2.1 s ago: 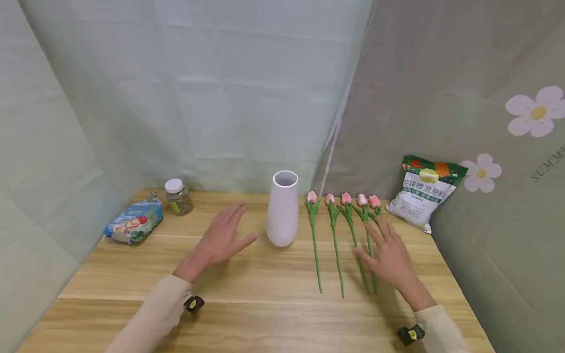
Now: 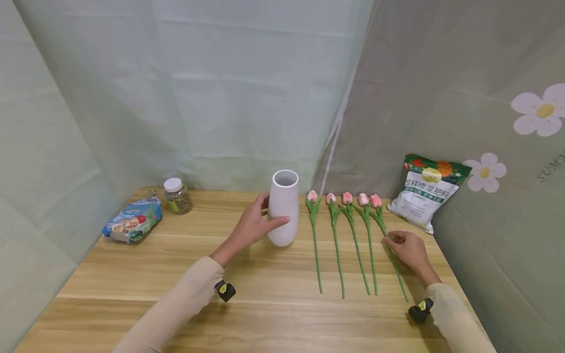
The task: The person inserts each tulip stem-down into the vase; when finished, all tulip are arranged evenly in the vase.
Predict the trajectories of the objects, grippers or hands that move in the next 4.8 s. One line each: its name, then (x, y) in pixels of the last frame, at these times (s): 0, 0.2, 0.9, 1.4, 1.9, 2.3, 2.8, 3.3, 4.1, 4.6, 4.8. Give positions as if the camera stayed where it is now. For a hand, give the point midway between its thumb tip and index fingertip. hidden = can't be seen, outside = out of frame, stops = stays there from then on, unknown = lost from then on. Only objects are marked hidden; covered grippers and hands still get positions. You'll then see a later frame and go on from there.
pink tulip with green stem: (384, 230) (384, 230) (385, 231) (391, 230) (397, 222) (401, 211) (407, 201) (412, 192) (412, 178) (413, 172) (414, 167)
right hand: (378, 236) (377, 237) (377, 240) (383, 239) (392, 232) (394, 222) (396, 211) (399, 200) (393, 188) (388, 179) (388, 173)

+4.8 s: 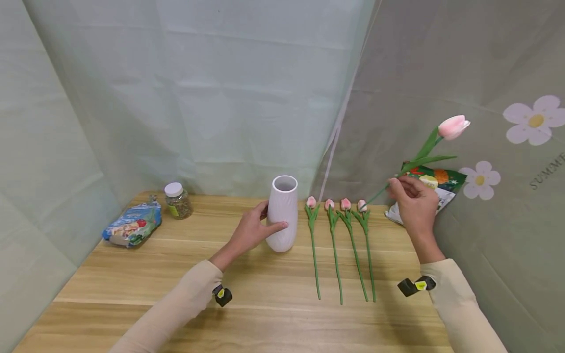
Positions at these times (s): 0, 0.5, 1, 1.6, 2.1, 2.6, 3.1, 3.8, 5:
pink tulip with green stem: (406, 170) (407, 157) (404, 144) (390, 136) (365, 140) (347, 150) (336, 156) (313, 164) (294, 176)
right hand: (385, 179) (384, 165) (380, 150) (366, 140) (341, 148) (323, 159) (312, 166) (292, 178) (302, 187)

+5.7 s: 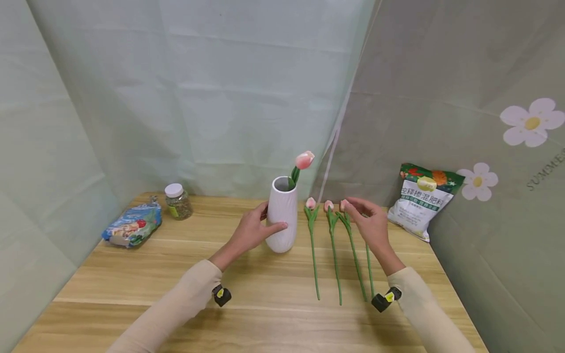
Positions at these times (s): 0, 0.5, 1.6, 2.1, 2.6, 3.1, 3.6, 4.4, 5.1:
pink tulip with green stem: (368, 254) (368, 254) (368, 254) (368, 254) (368, 254) (366, 234) (367, 234) (381, 215) (388, 198)
right hand: (337, 203) (355, 219) (362, 236) (358, 240) (357, 240) (357, 241) (360, 242) (374, 224) (377, 208)

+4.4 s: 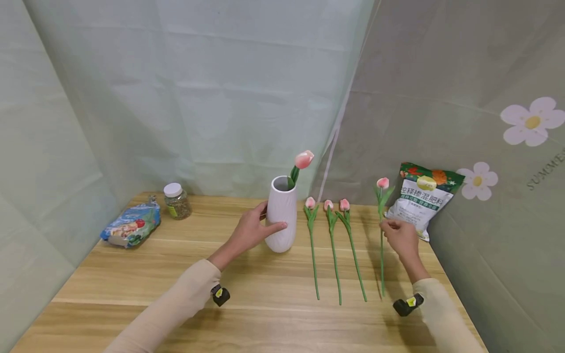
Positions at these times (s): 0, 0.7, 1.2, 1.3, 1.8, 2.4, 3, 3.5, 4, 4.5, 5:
pink tulip with green stem: (381, 216) (388, 198) (395, 192) (395, 192) (399, 191) (406, 183) (411, 173) (411, 162) (402, 156) (384, 154) (365, 157)
right hand: (374, 224) (377, 207) (379, 200) (380, 200) (384, 196) (390, 186) (395, 175) (393, 165) (381, 160) (363, 158) (344, 161)

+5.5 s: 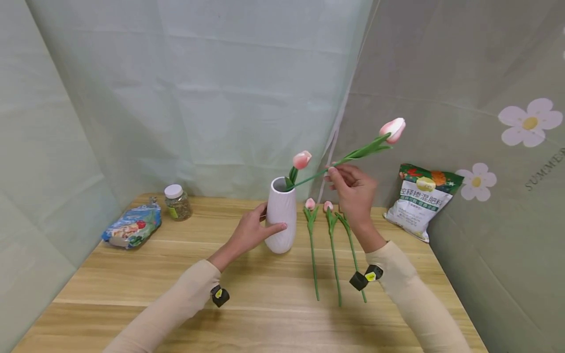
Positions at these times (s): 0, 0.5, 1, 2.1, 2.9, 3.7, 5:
pink tulip with green stem: (345, 160) (325, 162) (311, 168) (285, 183) stops
right hand: (321, 168) (301, 176) (289, 185) (300, 194) (337, 215) (345, 233) (341, 239)

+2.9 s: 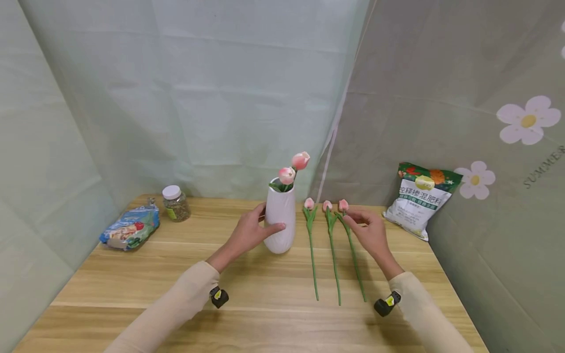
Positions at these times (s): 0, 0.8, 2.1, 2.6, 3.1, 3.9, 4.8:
pink tulip with green stem: (350, 239) (350, 239) (350, 239) (349, 235) (352, 233) (362, 217) (363, 201)
right hand: (336, 215) (344, 232) (340, 239) (340, 240) (343, 241) (355, 224) (352, 209)

